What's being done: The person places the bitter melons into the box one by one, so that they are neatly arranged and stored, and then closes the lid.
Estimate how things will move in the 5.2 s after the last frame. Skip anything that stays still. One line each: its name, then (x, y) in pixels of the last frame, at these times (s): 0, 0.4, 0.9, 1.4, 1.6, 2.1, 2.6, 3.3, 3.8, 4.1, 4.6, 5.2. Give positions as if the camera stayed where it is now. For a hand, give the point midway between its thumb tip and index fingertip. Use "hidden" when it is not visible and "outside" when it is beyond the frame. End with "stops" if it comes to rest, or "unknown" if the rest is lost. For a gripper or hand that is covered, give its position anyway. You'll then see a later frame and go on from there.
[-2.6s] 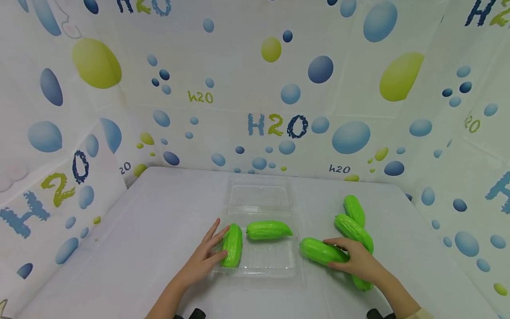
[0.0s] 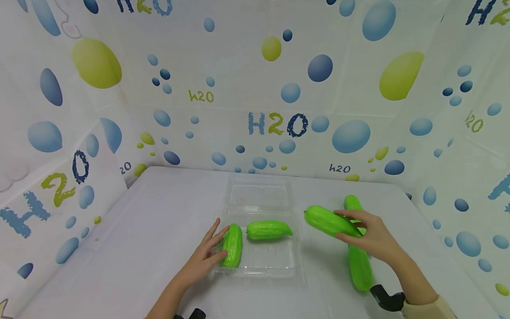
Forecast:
green bitter melon: (331, 222) (320, 223) (307, 223) (293, 225) (288, 226) (279, 229) (272, 233) (270, 239) (269, 243) stops
right hand: (329, 224) (317, 225) (305, 225) (291, 227) (286, 227) (276, 229) (270, 233) (266, 240) (265, 244) stops

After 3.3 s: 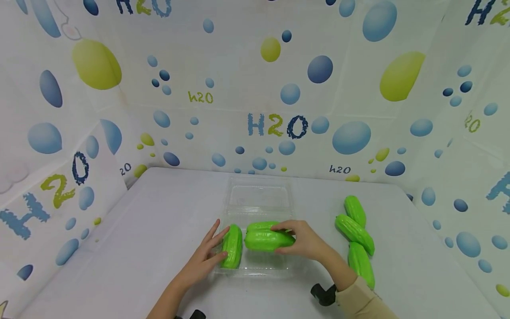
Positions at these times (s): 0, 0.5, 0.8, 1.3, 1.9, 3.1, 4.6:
right hand: (266, 241) (265, 245) (265, 246) (265, 246) (266, 247) (271, 234) (321, 212)

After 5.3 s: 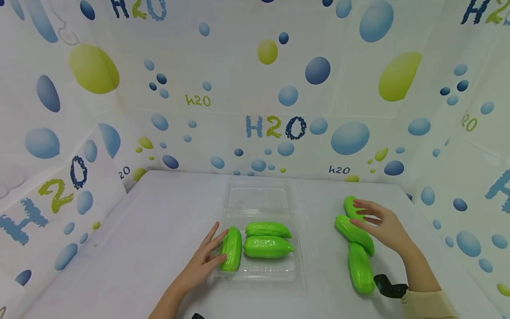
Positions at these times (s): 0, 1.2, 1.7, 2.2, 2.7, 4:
green bitter melon: (355, 234) (355, 234) (355, 234) (355, 234) (354, 233) (349, 218)
right hand: (346, 211) (357, 221) (354, 231) (354, 234) (353, 233) (352, 219)

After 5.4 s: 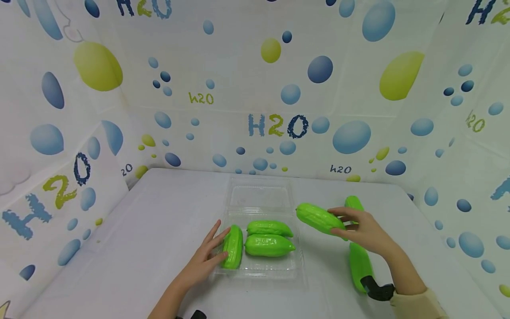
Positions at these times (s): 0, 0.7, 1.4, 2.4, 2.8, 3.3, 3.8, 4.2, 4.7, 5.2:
green bitter melon: (321, 220) (303, 225) (282, 236) (268, 254) (268, 258) stops
right hand: (323, 221) (304, 227) (285, 235) (267, 254) (267, 258) (267, 259) (269, 258) (274, 256) (276, 258) (274, 260)

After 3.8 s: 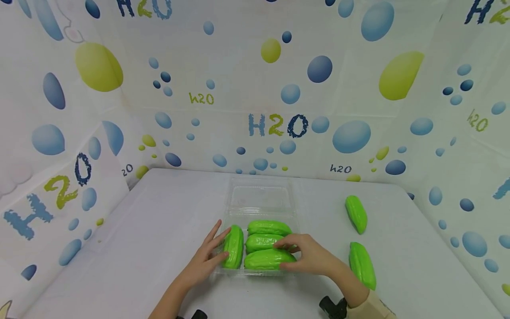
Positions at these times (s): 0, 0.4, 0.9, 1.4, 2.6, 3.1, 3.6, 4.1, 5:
right hand: (270, 257) (275, 255) (277, 257) (275, 259) (273, 256) (276, 241) (290, 227) (307, 222) (340, 228)

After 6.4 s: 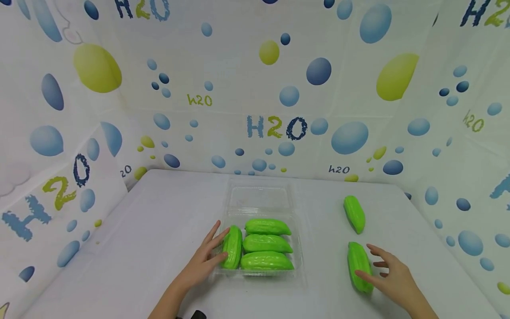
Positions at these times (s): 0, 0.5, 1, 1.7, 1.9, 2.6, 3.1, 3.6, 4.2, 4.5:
green bitter melon: (360, 268) (359, 268) (355, 261) (355, 239) (352, 232) (331, 213) (312, 208) (292, 209) (277, 210) (270, 211)
right hand: (354, 258) (352, 260) (351, 260) (354, 242) (352, 236) (332, 217) (312, 210) (292, 210) (277, 212) (270, 212)

